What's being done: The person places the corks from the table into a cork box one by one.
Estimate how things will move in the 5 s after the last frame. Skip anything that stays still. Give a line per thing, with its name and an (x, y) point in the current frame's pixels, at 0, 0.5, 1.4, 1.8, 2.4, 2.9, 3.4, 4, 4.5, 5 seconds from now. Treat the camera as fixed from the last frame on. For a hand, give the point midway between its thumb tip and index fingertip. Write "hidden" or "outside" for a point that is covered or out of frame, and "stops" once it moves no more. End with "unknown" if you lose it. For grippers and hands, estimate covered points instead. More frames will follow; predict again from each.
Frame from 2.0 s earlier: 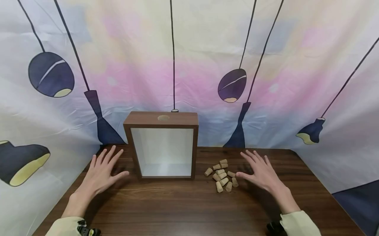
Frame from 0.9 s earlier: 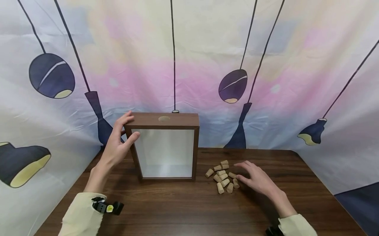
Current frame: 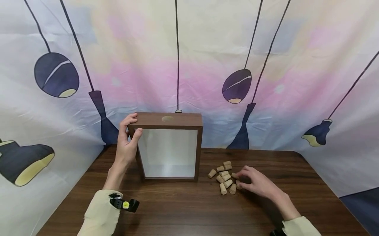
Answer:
tan cork: (239, 185) (239, 186) (240, 185) (239, 180) (233, 163) (227, 143) (214, 129) (193, 121) (176, 121) (167, 120)
right hand: (232, 182) (233, 185) (234, 185) (234, 179) (229, 163) (222, 144) (209, 131) (189, 122) (171, 121) (161, 120)

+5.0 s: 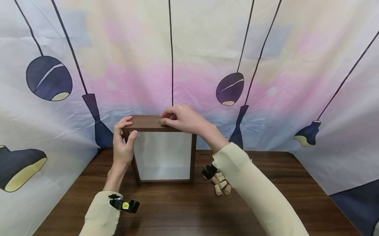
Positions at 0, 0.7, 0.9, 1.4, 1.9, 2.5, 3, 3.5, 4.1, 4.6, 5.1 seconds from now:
tan cork: (162, 122) (152, 175) stops
tan cork: (229, 178) (229, 178) (229, 178) (229, 178) (229, 178) (229, 178) (229, 178) (229, 178) (230, 178) (230, 173) (227, 165)
right hand: (156, 122) (170, 120) (180, 119) (200, 124) (210, 135) (219, 153) (224, 167) (227, 175) (224, 177) (225, 173) (222, 165)

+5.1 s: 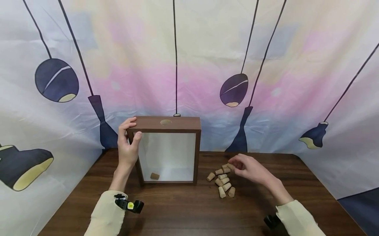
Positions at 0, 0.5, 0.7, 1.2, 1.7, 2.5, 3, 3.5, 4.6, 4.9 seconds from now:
tan cork: (231, 167) (228, 156) (227, 153) (221, 141) (210, 129) (184, 122) (170, 122) (166, 122) (184, 172) (184, 172)
right hand: (226, 167) (223, 158) (222, 153) (217, 143) (206, 131) (180, 124) (166, 124) (163, 121) (204, 128) (210, 136)

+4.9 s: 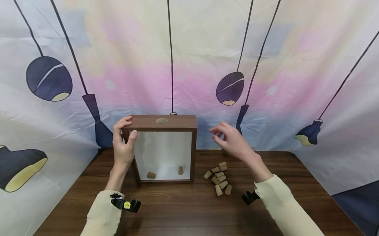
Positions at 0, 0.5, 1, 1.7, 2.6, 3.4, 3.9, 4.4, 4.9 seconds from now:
tan cork: (222, 165) (222, 165) (222, 165) (222, 164) (217, 149) (210, 128) (202, 119) (184, 116) (168, 121)
right hand: (206, 135) (213, 149) (217, 157) (219, 163) (215, 148) (209, 127) (201, 118) (185, 115) (168, 118)

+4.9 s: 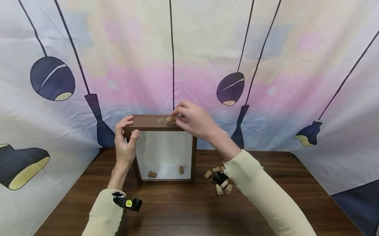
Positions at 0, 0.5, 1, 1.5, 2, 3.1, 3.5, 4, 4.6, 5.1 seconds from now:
tan cork: (171, 119) (165, 120) (160, 171) stops
right hand: (170, 118) (163, 118) (161, 118) (177, 122) (193, 127) (212, 150) (215, 159) (218, 166) stops

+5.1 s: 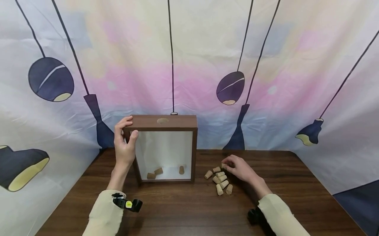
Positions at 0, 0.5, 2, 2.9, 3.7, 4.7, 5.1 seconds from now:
tan cork: (224, 166) (224, 161) (213, 127) (190, 116) (164, 117) (183, 167) (183, 167)
right hand: (219, 166) (219, 161) (208, 127) (185, 117) (160, 117) (164, 118) (183, 117)

